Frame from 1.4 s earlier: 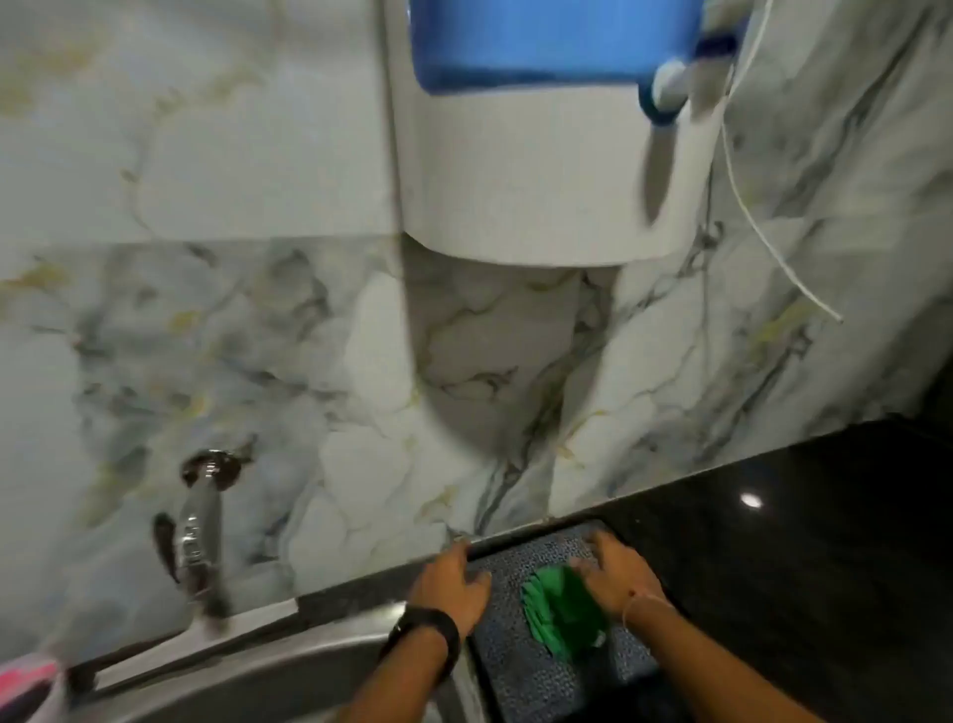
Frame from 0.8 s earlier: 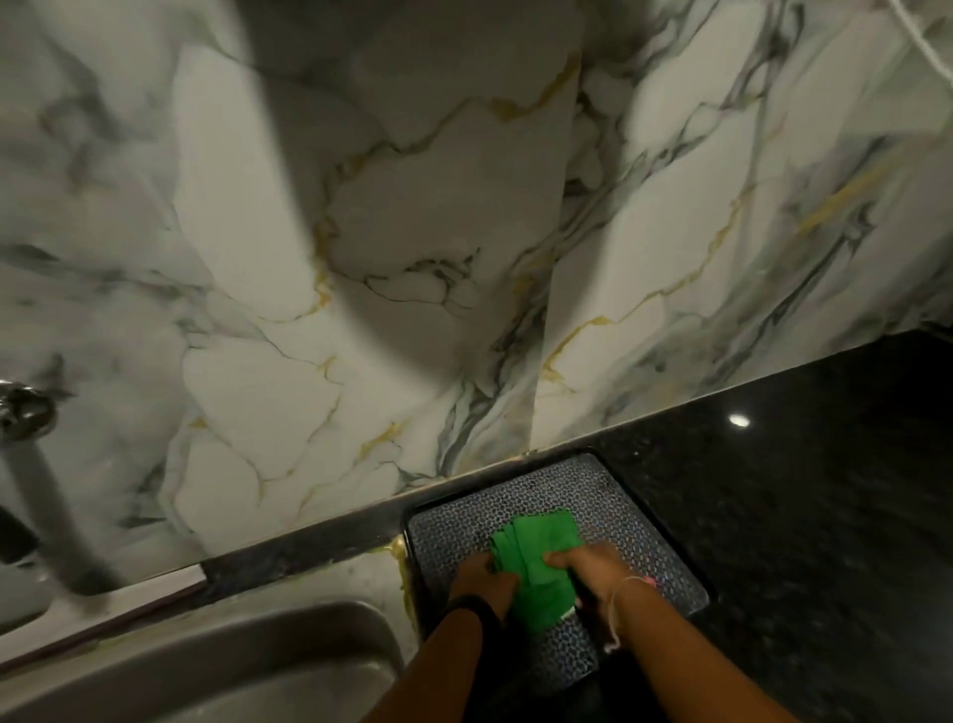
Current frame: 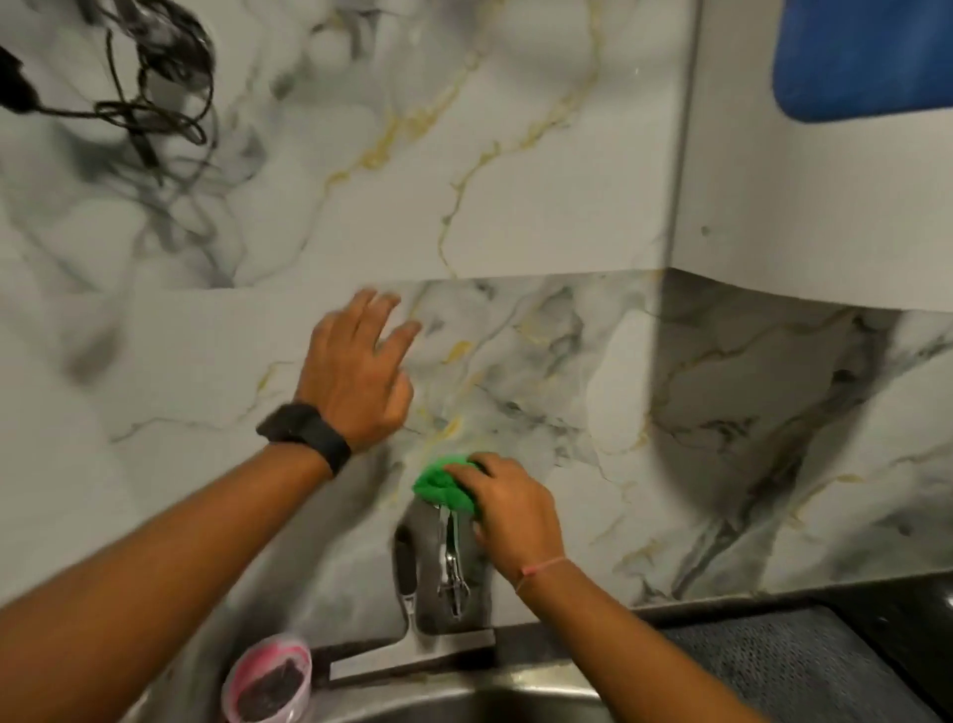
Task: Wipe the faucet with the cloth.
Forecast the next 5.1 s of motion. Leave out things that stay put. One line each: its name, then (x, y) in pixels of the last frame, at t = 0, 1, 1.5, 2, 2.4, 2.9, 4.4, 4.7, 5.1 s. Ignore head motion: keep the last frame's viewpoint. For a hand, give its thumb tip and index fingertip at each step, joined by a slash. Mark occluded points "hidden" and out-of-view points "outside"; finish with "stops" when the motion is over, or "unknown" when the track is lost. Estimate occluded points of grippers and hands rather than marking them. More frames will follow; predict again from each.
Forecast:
green cloth: (444, 483) (472, 506) (433, 497) (469, 501) (444, 515) (436, 524) (452, 574) (449, 578) (450, 553)
left hand: (398, 377)/(406, 328) (399, 362)/(406, 298) (388, 366)/(395, 302) (400, 358)/(405, 293) (397, 362)/(403, 296) stops
right hand: (472, 505)/(446, 466) (470, 517)/(471, 500) (387, 518)/(405, 495) (472, 468)/(456, 476) (445, 477)/(414, 500) (411, 560)/(447, 513) (453, 529)/(408, 563) (448, 544)/(406, 570) (419, 583)/(456, 561)

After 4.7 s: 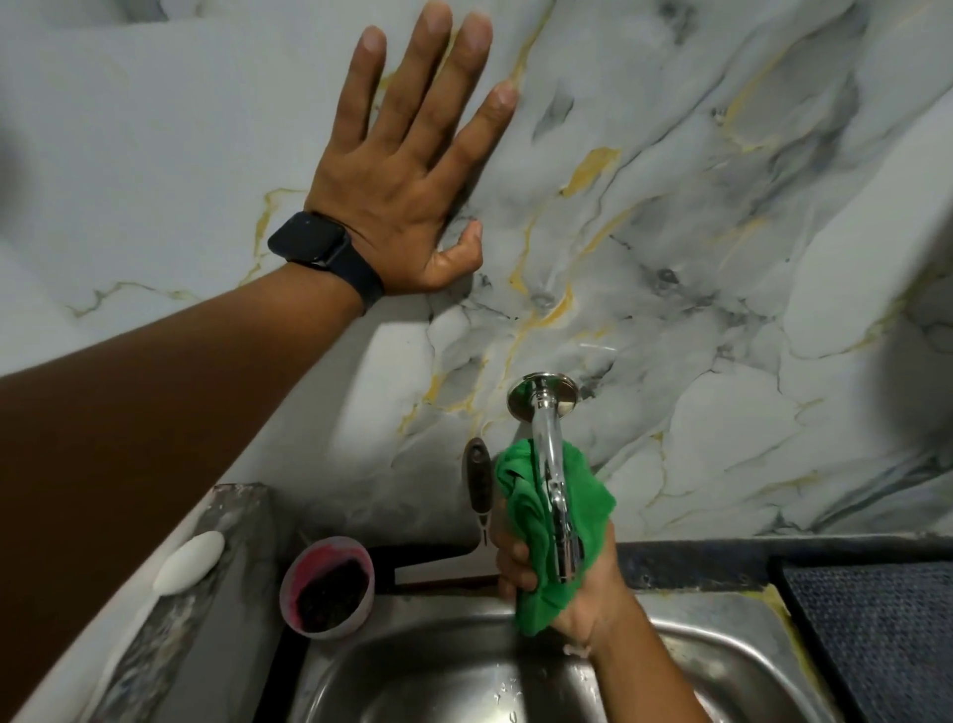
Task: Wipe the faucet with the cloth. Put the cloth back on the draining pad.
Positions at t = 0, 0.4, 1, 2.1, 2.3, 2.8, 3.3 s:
green cloth: (554, 526) (559, 496) (541, 458) (742, 666) outside outside outside
left hand: (484, 199)/(495, 62) (482, 199)/(493, 62) (475, 186)/(485, 47) (638, 478)/(597, 397) outside/(831, 663) outside outside/(938, 694)
right hand: (545, 473)/(489, 507) (514, 536)/(561, 500) (530, 404)/(480, 420) (814, 622)/(670, 579) outside/(776, 618) outside outside

